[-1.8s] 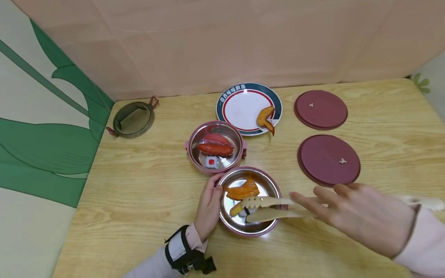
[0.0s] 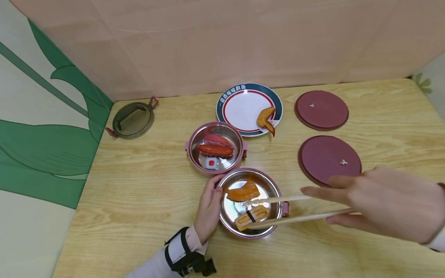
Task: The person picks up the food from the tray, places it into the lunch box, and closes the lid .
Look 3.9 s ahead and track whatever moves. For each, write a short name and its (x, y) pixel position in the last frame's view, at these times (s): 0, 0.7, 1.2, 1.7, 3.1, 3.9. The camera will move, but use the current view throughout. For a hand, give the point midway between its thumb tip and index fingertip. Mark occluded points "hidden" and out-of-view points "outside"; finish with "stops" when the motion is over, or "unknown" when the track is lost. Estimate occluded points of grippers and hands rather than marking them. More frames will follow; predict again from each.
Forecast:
cream plastic tongs: (334, 205) (341, 132) (325, 121) (318, 123) (310, 111) hidden
toy chicken wing: (265, 120) (265, 120) (265, 120) (265, 120) (258, 103) hidden
right hand: (326, 207) (342, 136) (333, 128) (327, 131) (316, 119) unknown

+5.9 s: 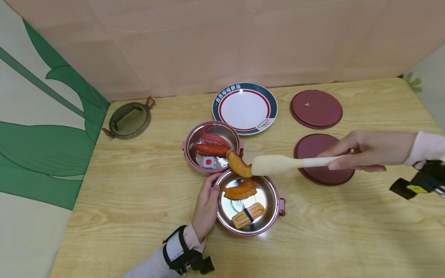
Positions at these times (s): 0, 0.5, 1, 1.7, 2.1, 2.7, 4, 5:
cream plastic tongs: (320, 162) (310, 182) (303, 182) (304, 181) (313, 178) (342, 170) (396, 105) (390, 114)
toy chicken wing: (239, 166) (236, 197) (233, 202) stops
right hand: (340, 168) (333, 185) (319, 187) (318, 186) (328, 184) (361, 172) (406, 107) unknown

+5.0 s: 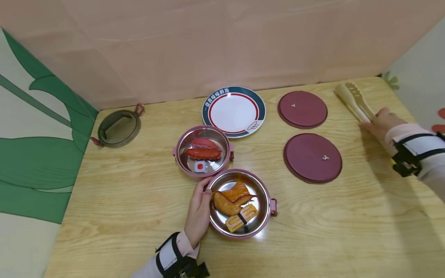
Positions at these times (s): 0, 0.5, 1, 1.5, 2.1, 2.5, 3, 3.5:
left hand: (224, 182) (224, 183) (224, 183) (224, 183) (221, 184) (218, 178) (258, 132) (296, 134)

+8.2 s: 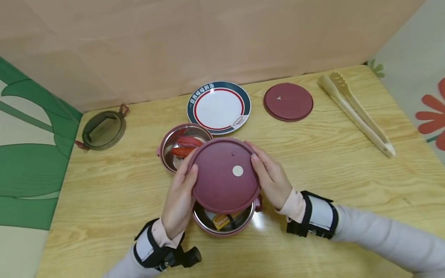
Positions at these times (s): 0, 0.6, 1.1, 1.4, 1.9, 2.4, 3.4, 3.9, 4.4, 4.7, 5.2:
pink steel-lined lunch box: (224, 212) (224, 212) (224, 212) (224, 212) (228, 203) (231, 205) (231, 205) (231, 205) (230, 206) (238, 203) (252, 191)
round maroon lid: hidden (222, 191) (222, 196) (224, 196) (229, 198) (232, 198) (231, 199) (231, 199) (231, 200) (238, 198) (253, 184)

